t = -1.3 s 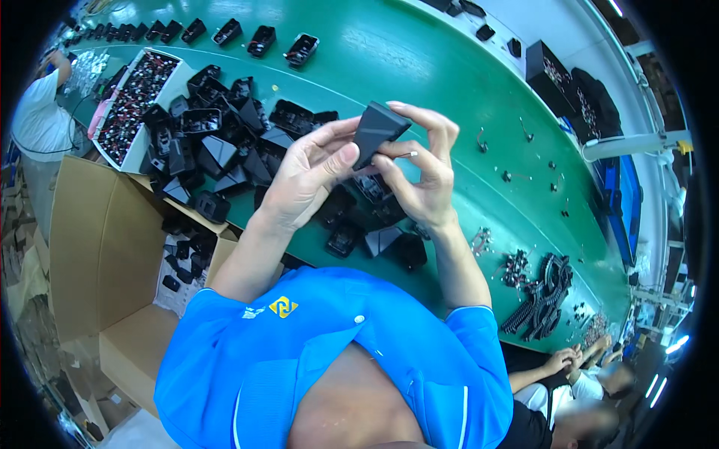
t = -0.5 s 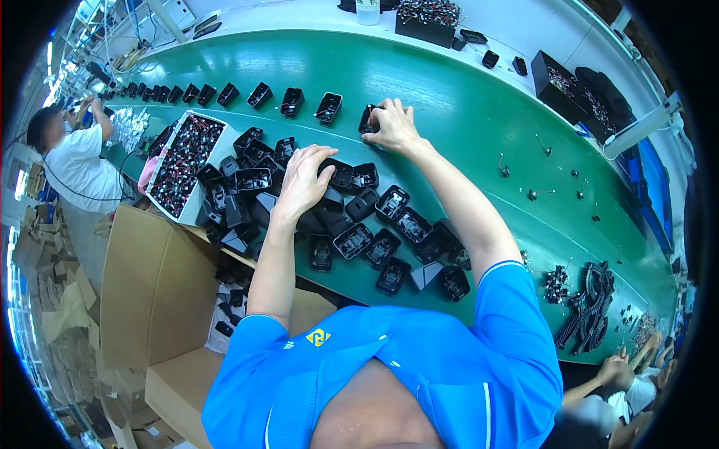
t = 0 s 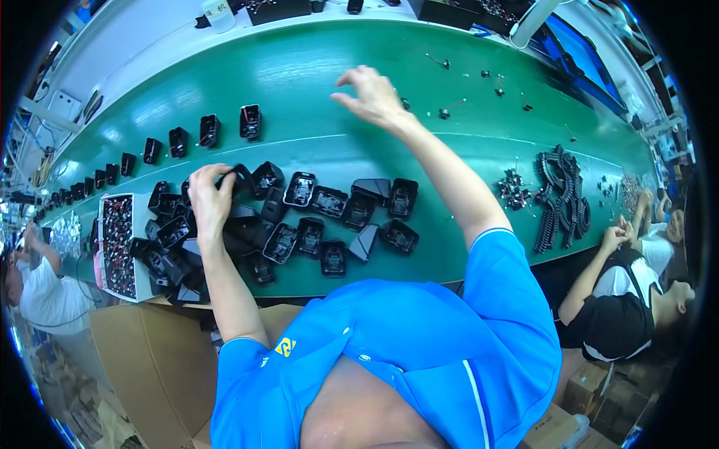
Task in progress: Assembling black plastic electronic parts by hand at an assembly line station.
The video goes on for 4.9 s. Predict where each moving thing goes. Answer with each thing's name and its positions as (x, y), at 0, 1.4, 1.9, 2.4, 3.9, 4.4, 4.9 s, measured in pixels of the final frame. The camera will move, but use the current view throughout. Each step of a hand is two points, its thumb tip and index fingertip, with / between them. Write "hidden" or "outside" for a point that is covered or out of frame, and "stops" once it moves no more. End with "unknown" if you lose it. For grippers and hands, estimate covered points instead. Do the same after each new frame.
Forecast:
black plastic housing: (236, 180) (332, 159) (349, 163) (381, 174) (269, 123) stops
black plastic housing: (266, 177) (266, 177) (266, 177) (266, 177) (271, 176) (320, 157) (339, 158)
small wired component: (404, 104) (358, 172) (356, 173) hidden hidden hidden hidden
small wired component: (444, 113) (444, 113) (444, 113) (444, 113) (444, 113) (422, 113) (411, 115)
left hand: (228, 177)/(226, 170) (312, 152)/(318, 122) (329, 164)/(329, 128) (378, 194)/(362, 144) (260, 175)/(258, 164) (313, 153)/(328, 139) (321, 152)/(334, 130)
right hand: (336, 97)/(343, 85) (362, 180)/(359, 161) (359, 179)/(358, 175) (379, 179)/(373, 168) (353, 106)/(364, 100) (418, 109)/(425, 113) (411, 113)/(409, 110)

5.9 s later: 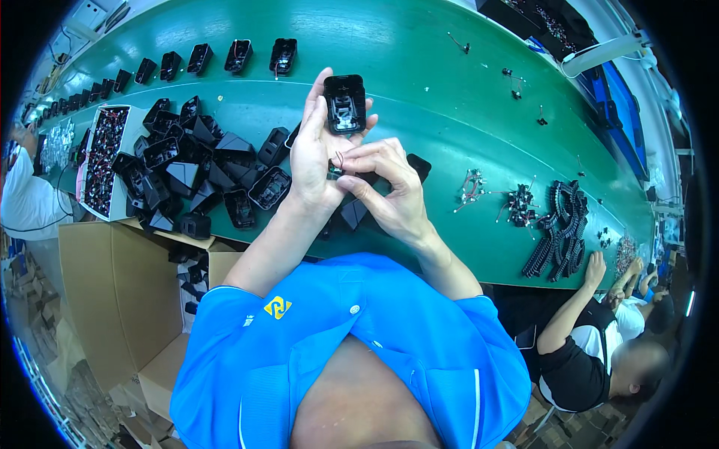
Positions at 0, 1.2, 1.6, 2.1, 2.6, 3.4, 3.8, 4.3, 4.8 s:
black plastic housing: (345, 104) (393, 126) (308, 86) (324, 55) (295, 53) stops
black plastic housing: (273, 146) (273, 146) (273, 143) (273, 140) (272, 138) (322, 116) (331, 119) (368, 126) (331, 98)
small wired component: (465, 48) (465, 48) (465, 48) (465, 48) (446, 56) (359, 103) (331, 132) hidden hidden
left hand: (323, 100)/(332, 73) (381, 145)/(361, 77) (301, 110)/(286, 82) (280, 143)/(270, 119) (274, 153)/(269, 121) (301, 98)/(344, 90) (288, 108)/(322, 90) (359, 155)/(345, 98) (315, 119)/(325, 103)
right hand: (344, 179)/(340, 169) (384, 140)/(391, 132) (312, 122)/(318, 106) (319, 78)/(329, 62) (442, 36)/(450, 26) (360, 122)/(366, 112) (335, 146)/(335, 137) (362, 142)/(360, 131) (332, 129)/(332, 111)

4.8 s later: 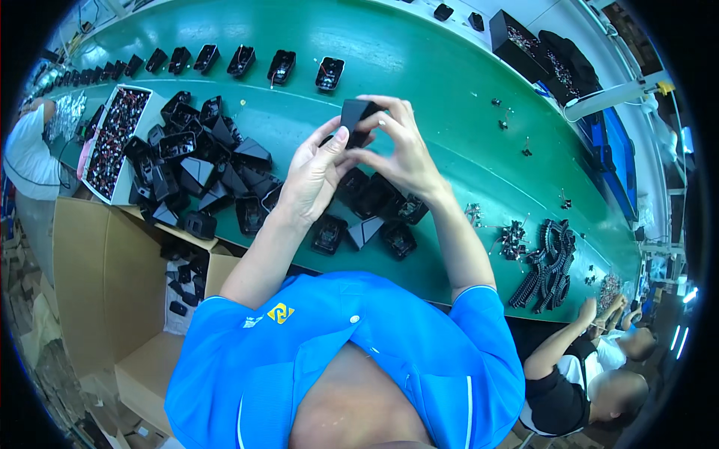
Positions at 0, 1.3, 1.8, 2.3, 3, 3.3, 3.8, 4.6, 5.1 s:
black plastic housing: (358, 121) (360, 81) stops
black plastic housing: hidden (322, 137) (328, 116) (377, 152) (361, 157) (367, 172) (367, 143) (405, 94) (393, 92)
black plastic housing: (349, 177) (349, 177) (349, 177) hidden hidden hidden hidden (354, 184) (347, 140)
small wired component: hidden (498, 123) (478, 124) (395, 164) hidden hidden hidden hidden hidden
left hand: (343, 139)/(351, 125) (305, 137)/(322, 118) (317, 113)/(321, 85) (366, 144)/(376, 118) (389, 142)/(397, 131) (410, 170)/(397, 128) (367, 163)/(374, 136) (350, 178)/(361, 166) (346, 141)/(351, 129)
right hand: (356, 151)/(359, 134) (497, 120)/(501, 124) (480, 126)/(482, 121) (399, 178)/(400, 170) (394, 181)/(388, 173) (404, 170)/(407, 158) (373, 182)/(378, 162) (394, 116)/(399, 103) (468, 85)/(477, 78)

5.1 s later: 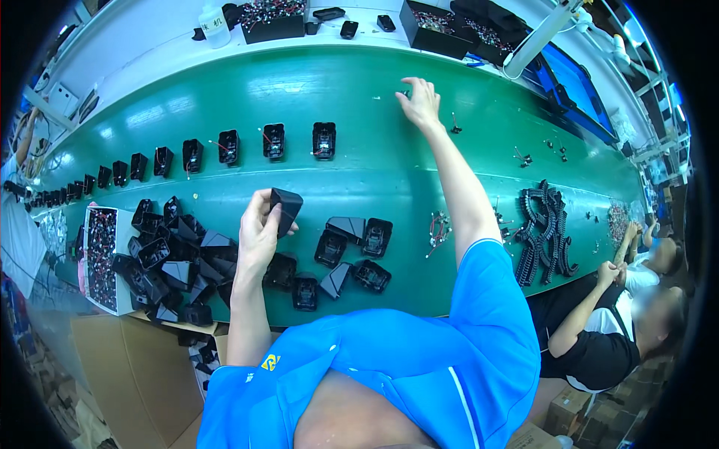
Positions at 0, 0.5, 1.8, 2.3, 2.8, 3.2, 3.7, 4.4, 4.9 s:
black plastic housing: (284, 210) (261, 206) (321, 206) (350, 211) (356, 139) (354, 141) (334, 139) stops
black plastic housing: (330, 248) (330, 248) (330, 248) (330, 248) (330, 248) (330, 248) (308, 231) (326, 206) (359, 219)
small wired component: (406, 93) (389, 107) (332, 233) hidden hidden hidden hidden hidden hidden
small wired component: (456, 129) (456, 129) (456, 129) (456, 129) (456, 129) (456, 129) (436, 161) (383, 240) (387, 258)
left hand: (287, 209)/(288, 195) (255, 204)/(259, 189) (326, 219)/(311, 178) (338, 228)/(331, 192) (322, 217)/(313, 197) (324, 245)/(318, 231) (302, 229)/(302, 218) (317, 198)/(319, 173) (335, 215)/(344, 180)
right hand: (393, 94)/(399, 83) (389, 103)/(388, 99) (334, 225)/(336, 221) (341, 224)/(345, 219) (352, 160)/(356, 145) (357, 160)/(360, 144) (426, 111)/(442, 118) (345, 214)/(347, 213) (357, 233)/(360, 235)

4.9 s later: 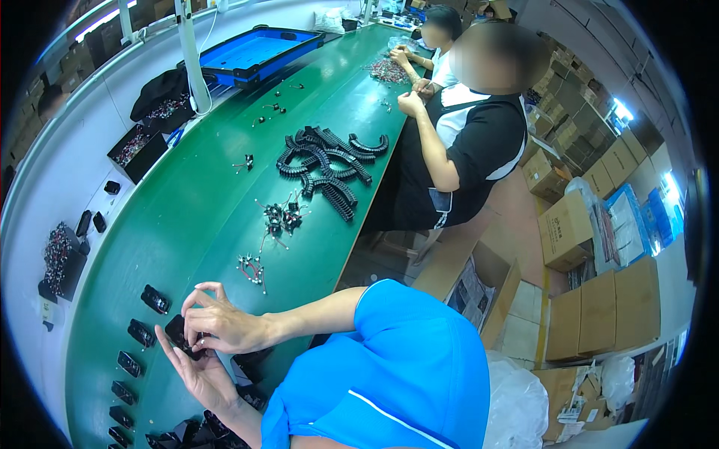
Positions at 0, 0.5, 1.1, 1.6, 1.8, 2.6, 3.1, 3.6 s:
black plastic housing: (185, 337) (174, 333) (168, 338) (176, 316) (180, 323) (153, 317) (166, 281) (173, 277)
small wired component: (193, 343) (187, 344) (179, 345) hidden hidden hidden hidden hidden
left hand: (178, 350)/(164, 326) (180, 336)/(170, 313) (171, 346)/(166, 322) (173, 331)/(170, 315) (177, 334)/(167, 319) (163, 347)/(145, 335) outside outside
right hand: (199, 342)/(199, 342) (207, 328)/(200, 332) (194, 332)/(192, 333) (194, 320)/(194, 322) (193, 324)/(193, 323) (178, 317)/(165, 304) (181, 285)/(173, 275) (184, 277)/(166, 269)

